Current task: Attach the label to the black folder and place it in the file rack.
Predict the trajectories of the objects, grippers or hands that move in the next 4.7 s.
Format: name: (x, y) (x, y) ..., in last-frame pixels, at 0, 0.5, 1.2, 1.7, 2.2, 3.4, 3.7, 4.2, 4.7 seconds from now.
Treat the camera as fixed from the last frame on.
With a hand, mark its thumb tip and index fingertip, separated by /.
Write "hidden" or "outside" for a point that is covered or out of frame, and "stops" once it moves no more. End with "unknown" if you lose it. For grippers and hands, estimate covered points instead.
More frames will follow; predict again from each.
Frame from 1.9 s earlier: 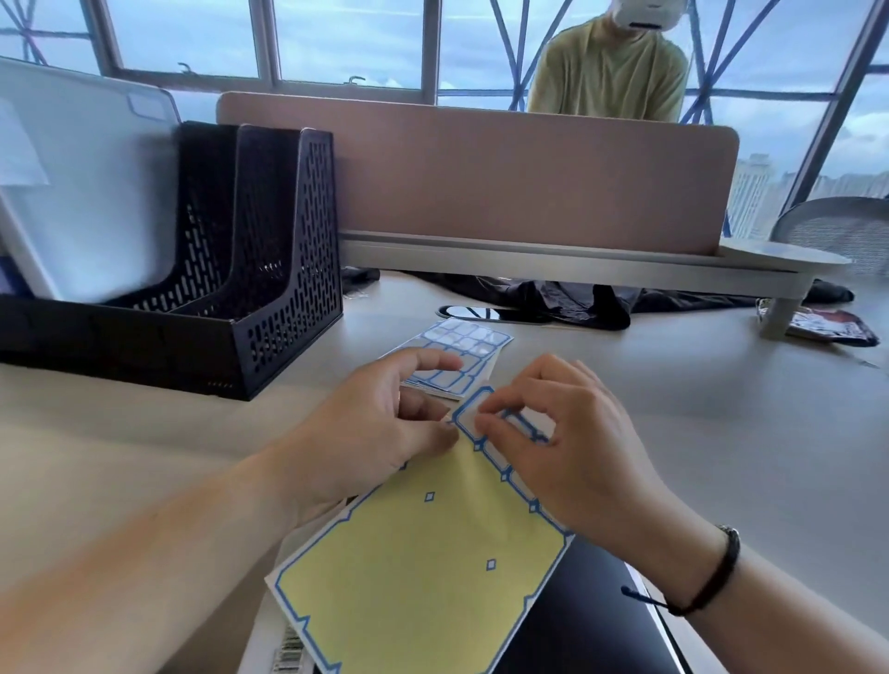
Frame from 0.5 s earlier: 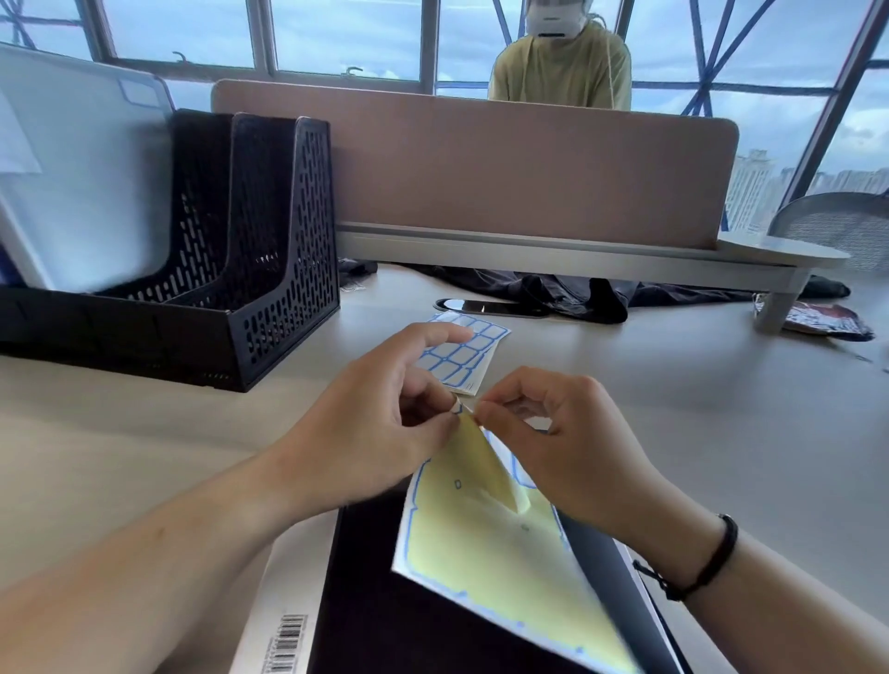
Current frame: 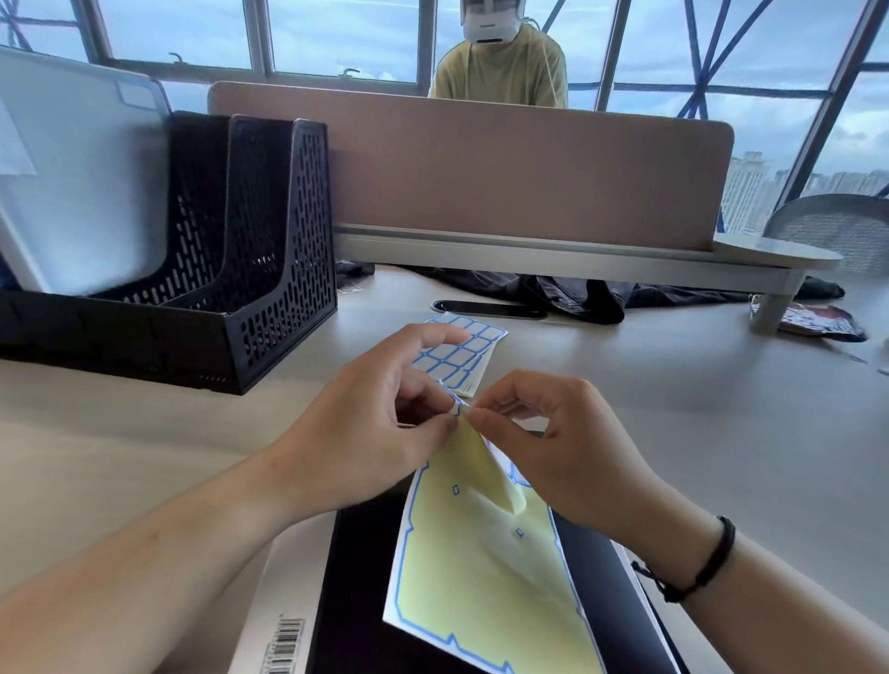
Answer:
yellow label backing sheet: (483, 549) (458, 541) (426, 518) (408, 500) (394, 392) (415, 365) stops
blue-bordered white label: (474, 414) (484, 391) (493, 375) (496, 371) (522, 366) (539, 402) (545, 426) (532, 431) (530, 425)
blue-bordered white label: hidden (491, 432) (472, 416) (454, 393) hidden (377, 352) stops
left hand: (451, 419)/(471, 338) (452, 410)/(462, 333) (421, 402)/(439, 340) (400, 386)/(416, 337) (341, 324)/(292, 280) (497, 391)/(513, 350) (511, 417)/(546, 377) (541, 461)/(542, 386) (533, 454)/(537, 391)
right hand: (473, 413)/(476, 426) (498, 386)/(505, 405) (512, 372)/(518, 388) (518, 367)/(523, 382) (538, 367)/(534, 367) (564, 401)/(558, 404) (557, 421)/(560, 407) (548, 422)/(549, 414) (543, 434)/(543, 413)

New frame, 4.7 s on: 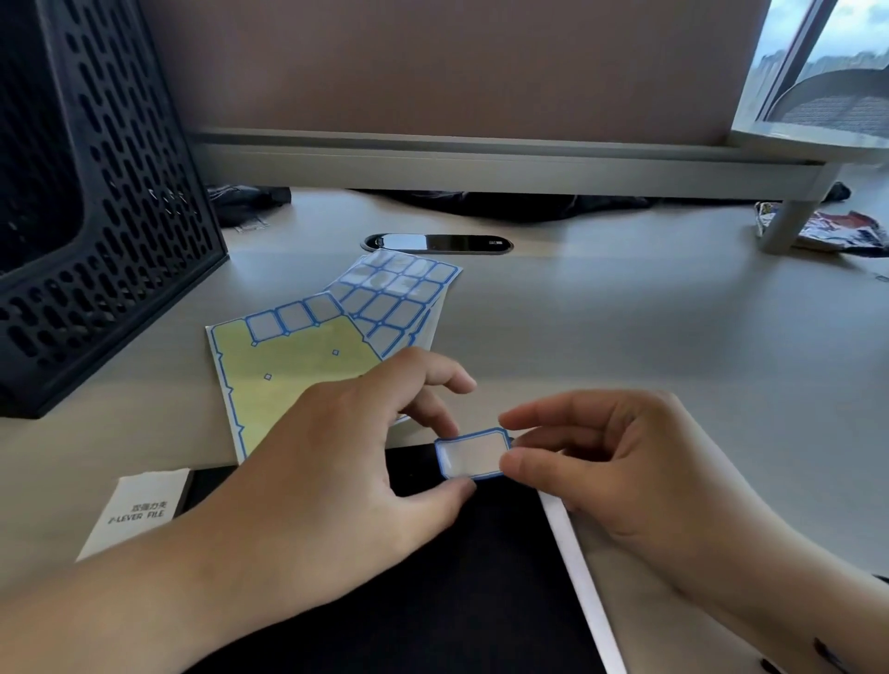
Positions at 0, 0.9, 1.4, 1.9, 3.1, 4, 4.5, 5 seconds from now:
blue-bordered white label: (474, 454) (474, 467) (472, 467) (470, 467) (482, 477) (492, 491) stops
left hand: (479, 502)/(484, 401) (469, 500)/(481, 388) (473, 499)/(479, 393) (475, 498)/(478, 394) (462, 460)/(476, 406) (484, 479)/(477, 425) (517, 507)/(487, 424) (486, 467)/(477, 423)
right hand: (495, 465)/(495, 429) (493, 499)/(488, 449) (493, 490)/(486, 452) (496, 486)/(488, 450) (482, 464)/(502, 453) (501, 522)/(507, 470) (491, 484)/(509, 469) (491, 464)/(511, 467)

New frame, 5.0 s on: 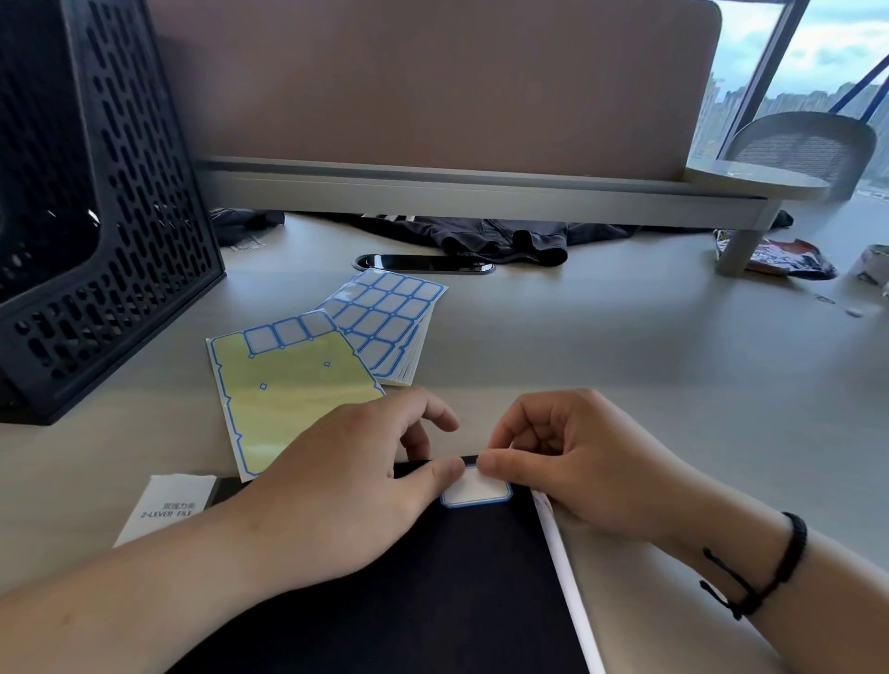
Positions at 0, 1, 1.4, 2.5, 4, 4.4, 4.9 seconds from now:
blue-bordered white label: (476, 485) (478, 485) (475, 482) (497, 549) outside outside hidden
black folder with white spine: (396, 611) (396, 611) (396, 611) outside outside outside hidden
left hand: (469, 461)/(462, 424) (472, 457)/(469, 420) (351, 460)/(366, 434) (158, 606)/(212, 555) unknown
right hand: (474, 459)/(492, 462) (479, 463)/(498, 464) (450, 481)/(499, 468) outside/(508, 509) outside outside outside

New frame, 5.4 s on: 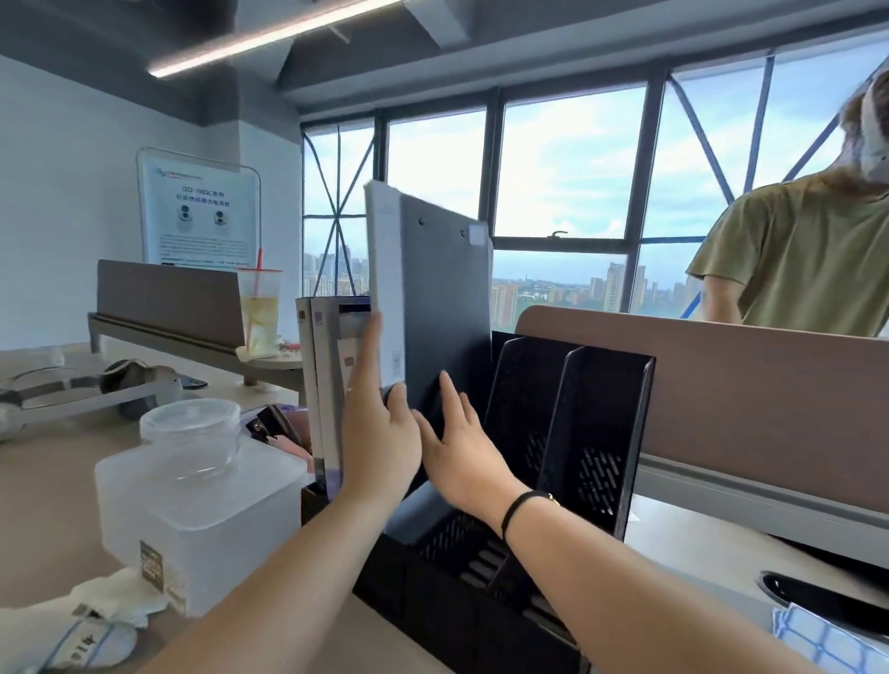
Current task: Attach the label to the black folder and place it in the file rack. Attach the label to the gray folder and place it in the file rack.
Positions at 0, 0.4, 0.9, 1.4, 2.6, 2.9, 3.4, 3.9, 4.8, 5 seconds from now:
blue-bordered white label: (476, 235) (473, 301) (479, 319) stops
black folder with white spine: (431, 327) (431, 385) (432, 414) stops
left hand: (393, 382)/(375, 308) (411, 473)/(402, 391) (469, 508)/(448, 425) outside unknown
right hand: (408, 410)/(442, 366) (421, 490)/(447, 434) (532, 569)/(520, 495) outside unknown

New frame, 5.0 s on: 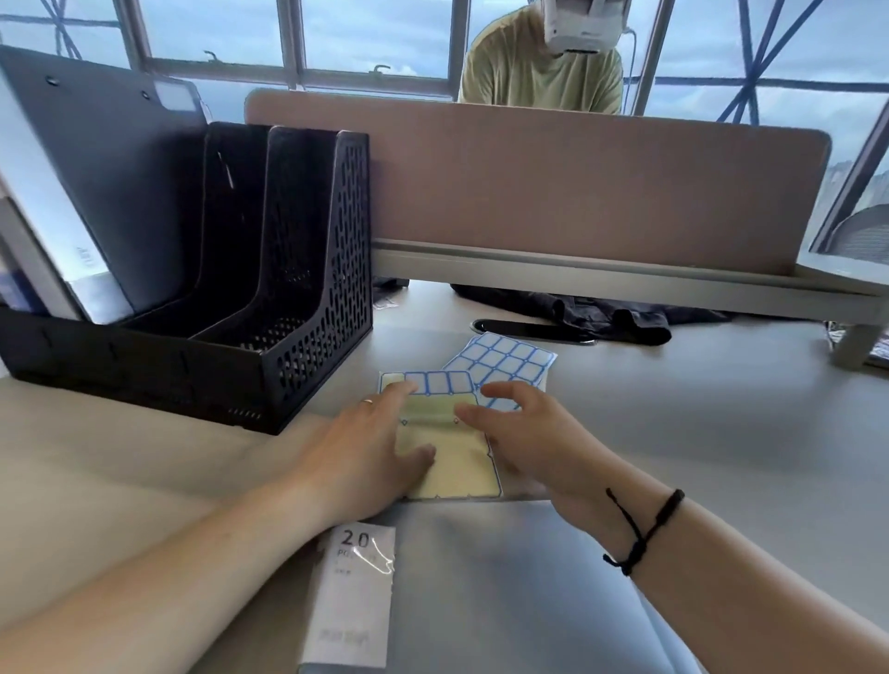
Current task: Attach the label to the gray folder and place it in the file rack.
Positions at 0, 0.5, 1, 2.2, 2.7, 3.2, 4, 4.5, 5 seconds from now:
yellow label backing sheet: (442, 438) (444, 436) (454, 442) (519, 452) (512, 448) (470, 414) (461, 435) (458, 438) (457, 429)
blue-bordered white label: (415, 382) (417, 383) (431, 396) (434, 394) (445, 431) (428, 417) (438, 431) stops
left hand: (436, 439)/(417, 373) (441, 436)/(426, 370) (453, 443)/(436, 369) (422, 360)/(407, 319) (448, 428)/(433, 355) (441, 404)/(413, 305) (464, 423)/(475, 378) (455, 428)/(467, 390) (459, 437)/(467, 389)
right hand: (452, 402)/(476, 388) (490, 381)/(496, 389) (496, 379)/(505, 382) (507, 367)/(501, 354) (494, 368)/(496, 333) (447, 422)/(466, 402) (444, 428)/(447, 407) (449, 431)/(459, 422) (453, 432)/(459, 423)

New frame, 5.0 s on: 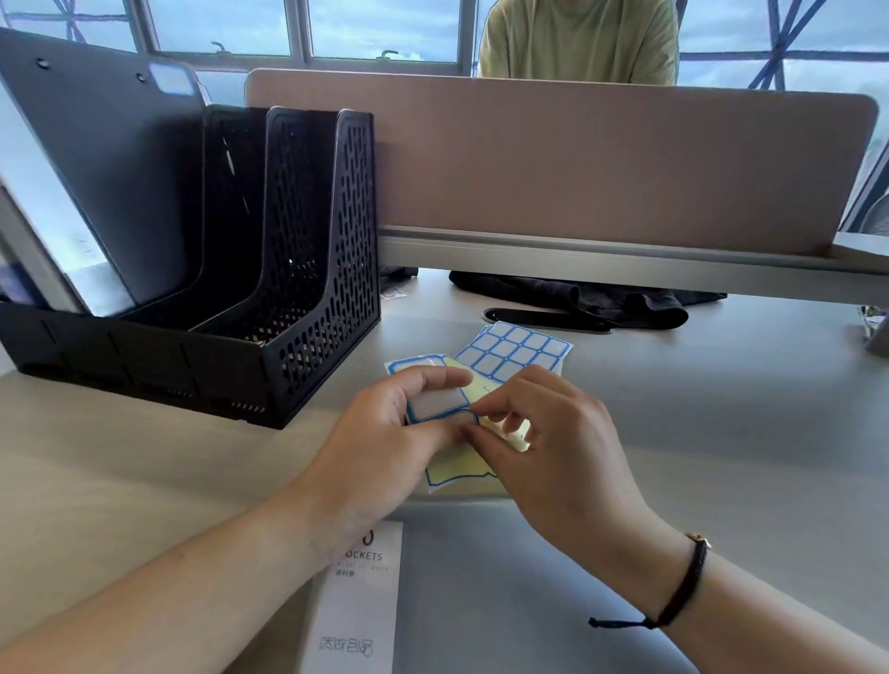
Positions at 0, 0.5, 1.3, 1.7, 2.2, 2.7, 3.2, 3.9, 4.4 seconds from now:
yellow label backing sheet: (469, 424) (475, 412) (453, 405) (457, 399) (455, 408) stops
blue-bordered white label: (451, 428) (448, 435) (429, 430) (447, 418) (510, 411) (602, 492) (608, 523) (608, 529) (611, 532)
left hand: (471, 433)/(480, 381) (453, 402)/(472, 386) (424, 375)/(435, 363) (398, 373)/(419, 358) (420, 394)/(442, 317) (514, 450)/(565, 429) (520, 480)/(581, 453) (565, 503)/(576, 486) (557, 518)/(597, 531)
right hand: (465, 427)/(471, 417) (471, 429)/(480, 427) (454, 442)/(459, 442) (466, 417)/(479, 417) (522, 393)/(533, 412) (609, 479)/(639, 500) (612, 504)/(644, 524) (612, 508)/(644, 532) (609, 529)/(633, 528)

